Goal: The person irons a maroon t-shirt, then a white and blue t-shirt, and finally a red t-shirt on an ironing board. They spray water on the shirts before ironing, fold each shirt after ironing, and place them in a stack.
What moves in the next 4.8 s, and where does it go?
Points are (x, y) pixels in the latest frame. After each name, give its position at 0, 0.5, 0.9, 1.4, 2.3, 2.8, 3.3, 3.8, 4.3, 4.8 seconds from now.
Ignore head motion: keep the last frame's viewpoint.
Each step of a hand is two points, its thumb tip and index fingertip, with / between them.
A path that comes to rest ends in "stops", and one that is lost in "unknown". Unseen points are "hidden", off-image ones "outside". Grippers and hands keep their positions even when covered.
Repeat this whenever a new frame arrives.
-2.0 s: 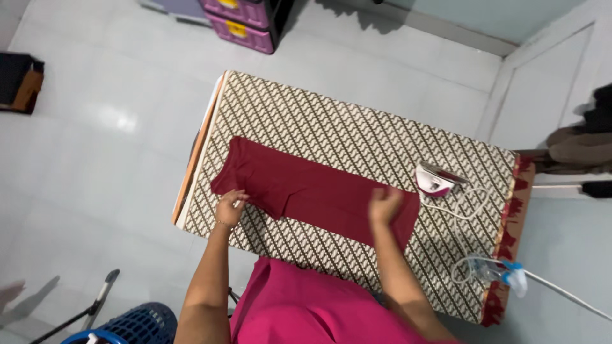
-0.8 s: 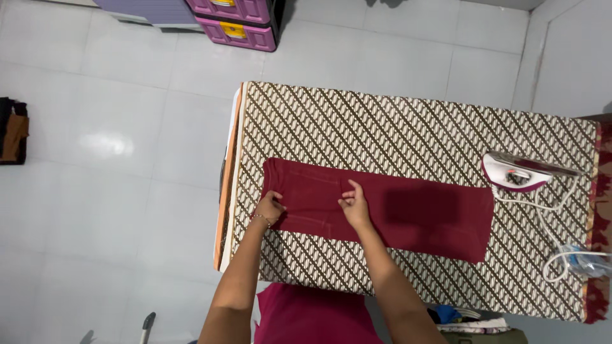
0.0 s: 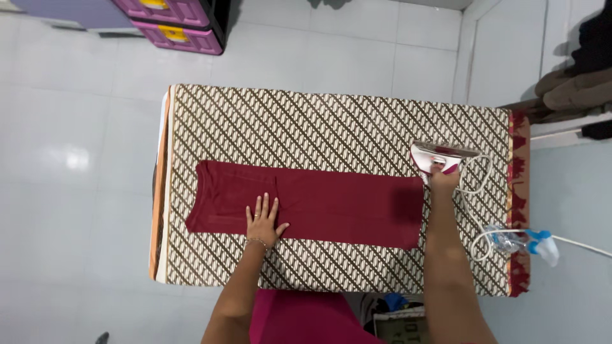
maroon t-shirt: (308, 204) (304, 203) (313, 206) (298, 215) (306, 204) stops
white and magenta iron: (439, 160) (312, 171) (249, 190) (230, 208) (222, 226) (376, 185) (413, 171) (341, 178) (325, 194) (316, 205)
left hand: (288, 224)/(276, 198) (233, 210)/(228, 215) (227, 208)/(227, 214) (211, 213)/(214, 222) (185, 234)/(195, 245) (225, 224)/(225, 229) (324, 223)/(317, 201) (294, 221)/(290, 209) (276, 217)/(274, 202) (272, 218)/(274, 191)
right hand: (432, 158)/(444, 146) (303, 169)/(317, 161) (241, 193)/(255, 182) (219, 206)/(237, 199) (207, 229)/(221, 225) (374, 177)/(387, 179) (407, 168)/(417, 164) (324, 182)/(336, 176) (310, 202)/(322, 197) (303, 214)/(313, 209)

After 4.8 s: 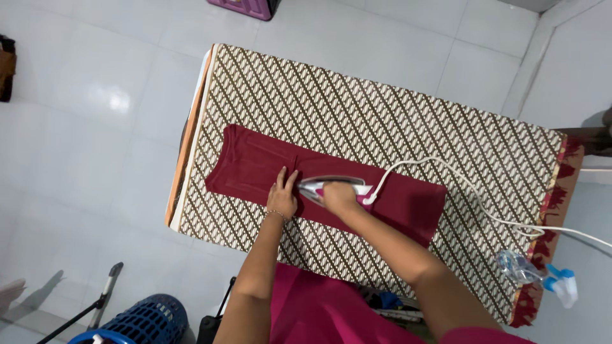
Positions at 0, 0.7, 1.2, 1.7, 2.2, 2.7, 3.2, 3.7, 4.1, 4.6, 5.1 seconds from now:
maroon t-shirt: (325, 182) (325, 182) (325, 182) (325, 182) (327, 190) (302, 172) (275, 172) (277, 175) (269, 172) stops
white and magenta iron: (334, 191) (401, 203) (457, 164) (467, 152) (465, 149) (465, 149) (465, 149) (465, 149) (465, 149) (465, 149) (425, 127)
left hand: (288, 196)/(295, 170) (352, 199)/(340, 174) (367, 204)/(353, 177) (367, 206)/(354, 178) (367, 205)/(354, 177) (317, 176)/(321, 175) (236, 159)/(231, 159) (235, 161)/(232, 158) (230, 163)/(221, 156) (329, 241)/(335, 213) (328, 227)/(321, 204)
right hand: (319, 198)/(330, 194) (394, 198)/(410, 197) (451, 157)/(465, 160) (463, 160)/(471, 161) (415, 215)/(423, 217) (359, 199)/(366, 175) (273, 171)/(277, 163) (297, 183)/(312, 169) (306, 176)/(318, 163) (434, 166)/(462, 172) (413, 139)/(425, 133)

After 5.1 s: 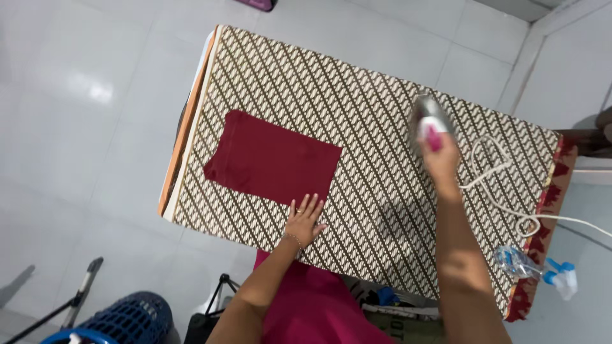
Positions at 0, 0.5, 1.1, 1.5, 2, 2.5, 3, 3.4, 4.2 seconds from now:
maroon t-shirt: (274, 160) (274, 160) (256, 164) (252, 172) (254, 164) (254, 164) (254, 164) (254, 164) (277, 153)
white and magenta iron: (432, 129) (316, 158) (286, 191) (234, 145) (238, 154) (242, 184) (231, 185) (309, 191) (395, 185)
left hand: (328, 224)/(322, 201) (316, 229)/(315, 207) (211, 185)/(199, 188) (218, 189)/(213, 196) (218, 187)/(212, 191) (210, 189)/(209, 193) (182, 184)/(182, 183) (230, 185)/(231, 171) (333, 177)/(322, 174)
right hand: (420, 140)/(431, 134) (305, 154)/(318, 149) (269, 190)/(285, 184) (220, 152)/(233, 140) (222, 150)/(242, 152) (223, 182)/(242, 182) (213, 188)/(228, 185) (298, 181)/(315, 188) (392, 168)/(409, 181)

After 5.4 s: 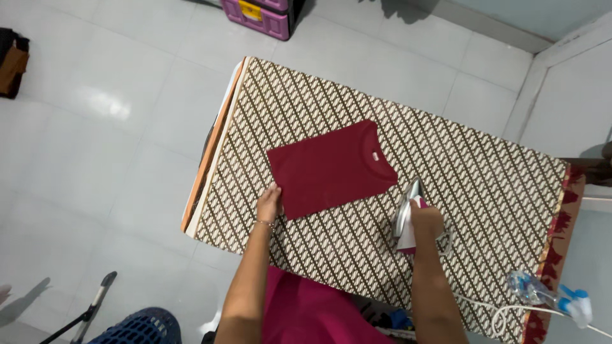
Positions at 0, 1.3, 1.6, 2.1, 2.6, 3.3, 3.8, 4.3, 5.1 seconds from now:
maroon t-shirt: (330, 170) (316, 169) stops
white and magenta iron: (411, 218) (250, 162) (246, 191) (259, 235) (290, 159) (331, 136) (340, 182) (386, 187) (447, 169)
left hand: (281, 189)/(284, 189) (263, 219)/(263, 225) (254, 212)/(258, 215) (233, 189)/(235, 189) (276, 185)/(276, 171) (277, 173)/(272, 172) (286, 206)/(278, 209) (286, 207)/(277, 211) (278, 211)/(277, 218)
right hand: (410, 201)/(425, 214) (267, 160)/(280, 158) (262, 191)/(276, 192) (266, 235)/(281, 233) (301, 156)/(314, 158) (330, 134)/(340, 137) (333, 182)/(343, 196) (387, 175)/(401, 184) (445, 174)/(450, 176)

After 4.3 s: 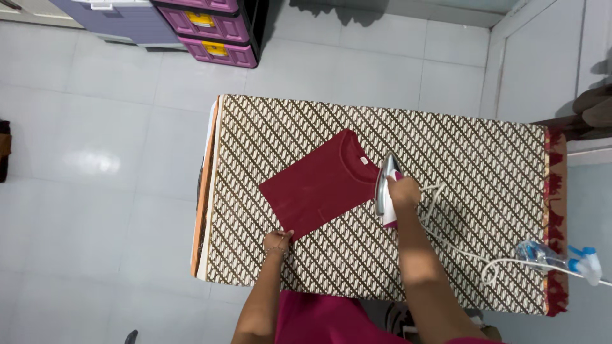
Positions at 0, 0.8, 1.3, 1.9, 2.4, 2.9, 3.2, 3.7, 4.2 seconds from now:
maroon t-shirt: (319, 183) (319, 185) (337, 191) (333, 191) (336, 189) (336, 189) (335, 190) (337, 194) (340, 195)
white and magenta iron: (389, 191) (438, 169) (452, 171) stops
left hand: (294, 230)/(287, 236) (287, 236)/(288, 243) (283, 201)/(275, 211) (274, 191)/(269, 199) (272, 190)/(270, 197) (269, 190)/(267, 195) (270, 191)/(265, 191) (272, 194)/(270, 194) (301, 211)/(296, 187)
right hand: (387, 177)/(403, 182) (444, 165)/(449, 166) (341, 228)/(342, 229) (305, 238)/(307, 241) (306, 236)/(308, 238) (306, 242)/(310, 243) (360, 217)/(366, 221) (396, 186)/(401, 186) (340, 178)/(346, 168)

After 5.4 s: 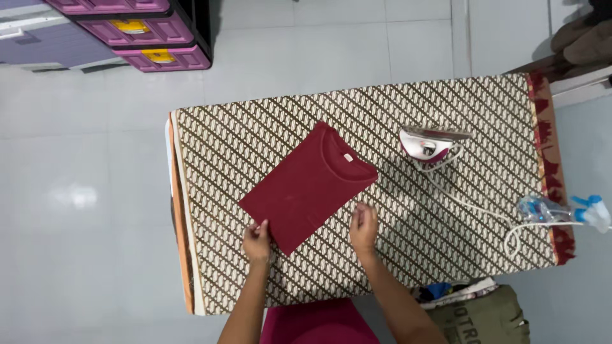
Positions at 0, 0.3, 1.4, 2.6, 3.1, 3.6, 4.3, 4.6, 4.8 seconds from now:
maroon t-shirt: (308, 188) (313, 187) outside outside outside outside outside stops
left hand: (266, 223)/(261, 227) (276, 209)/(274, 217) outside (542, 328)/(528, 318) (545, 323)/(560, 299) (541, 342)/(554, 315) outside outside outside/(517, 331)
right hand: (356, 211)/(357, 206) (322, 227)/(309, 227) outside outside outside outside outside outside outside

